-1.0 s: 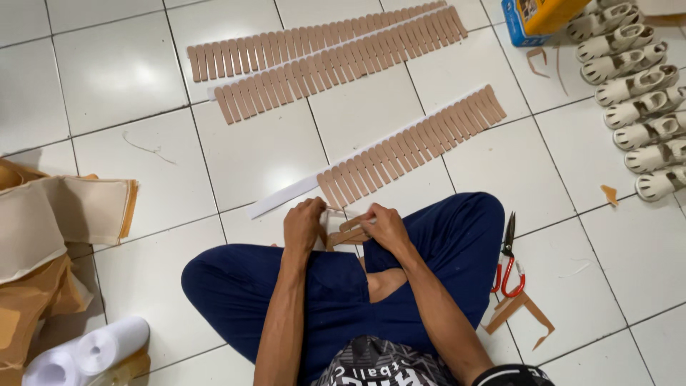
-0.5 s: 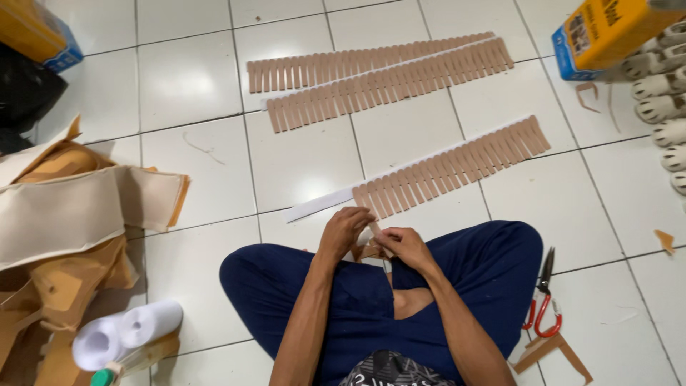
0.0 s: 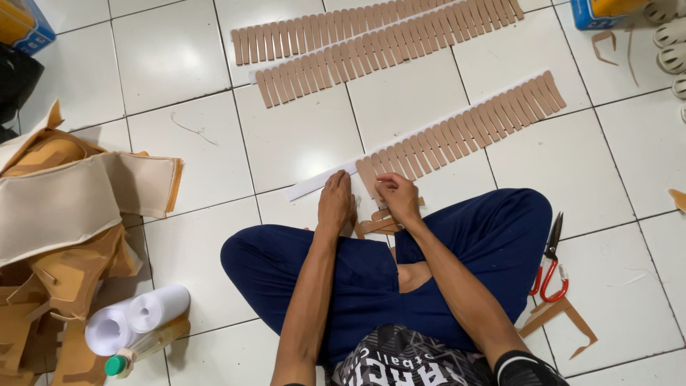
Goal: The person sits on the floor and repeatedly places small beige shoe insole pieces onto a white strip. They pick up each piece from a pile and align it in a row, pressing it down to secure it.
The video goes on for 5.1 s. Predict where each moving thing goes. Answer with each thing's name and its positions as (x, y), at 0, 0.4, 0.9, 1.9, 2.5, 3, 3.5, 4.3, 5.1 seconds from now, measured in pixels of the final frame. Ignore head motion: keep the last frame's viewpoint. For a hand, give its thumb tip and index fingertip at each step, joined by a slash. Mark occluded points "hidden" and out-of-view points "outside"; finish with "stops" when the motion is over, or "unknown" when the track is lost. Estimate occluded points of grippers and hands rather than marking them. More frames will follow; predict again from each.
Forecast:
white strip with a row of beige pieces: (439, 145) (441, 146) (441, 145) (447, 140) (450, 140) (453, 139) stops
small beige insole piece: (370, 180) (358, 177) (358, 171) (376, 165) stops
small beige insole piece: hidden hidden hidden (392, 211) (382, 182) (365, 173) (365, 172) (370, 169) (370, 169)
small beige insole piece: hidden hidden hidden hidden hidden hidden hidden (377, 218) (355, 186)
left hand: (351, 195)/(346, 173) (348, 198)/(346, 176) (348, 197)/(351, 174) (350, 194)/(347, 175) (352, 194)/(351, 175) (351, 197)/(350, 177) (351, 196)/(350, 175) (366, 214)/(371, 200) (342, 194)/(341, 177)
right hand: (376, 184)/(377, 178) (361, 184)/(363, 182) (359, 183)/(363, 181) (381, 211)/(395, 210) (377, 187)/(382, 182) (364, 182)/(367, 179) (362, 182)/(366, 179) (374, 216)/(384, 214) (359, 188)/(360, 185)

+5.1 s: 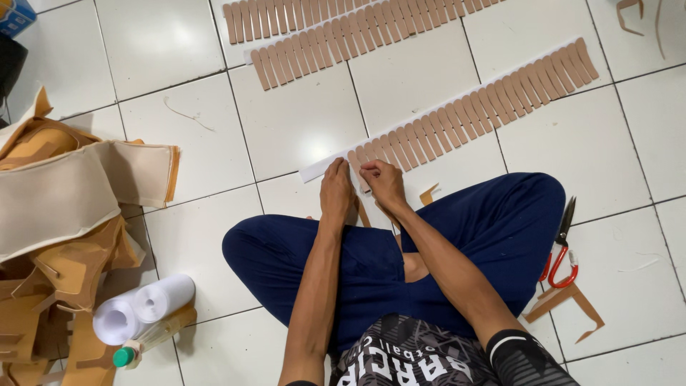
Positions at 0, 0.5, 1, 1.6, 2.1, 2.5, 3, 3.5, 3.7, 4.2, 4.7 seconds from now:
white strip with a row of beige pieces: (465, 117) (467, 117) (469, 115) (475, 113) (480, 112) stops
small beige insole piece: (359, 172) (357, 170) (374, 161) stops
small beige insole piece: hidden hidden (387, 203) (362, 170) (362, 170) (363, 170) (369, 163) stops
small beige insole piece: hidden hidden hidden (389, 211) (389, 211) (389, 211) (390, 208) (360, 170) (358, 171) (359, 172) (365, 167)
right hand: (362, 172)/(363, 169) (361, 171)/(364, 169) (385, 207)/(393, 196) (366, 168)/(366, 163) (366, 167)/(367, 163) (366, 165)/(368, 164) (387, 207)/(392, 205) (362, 167)/(364, 164) (362, 169)/(364, 165) (360, 167)/(362, 165) (367, 212)/(372, 205)

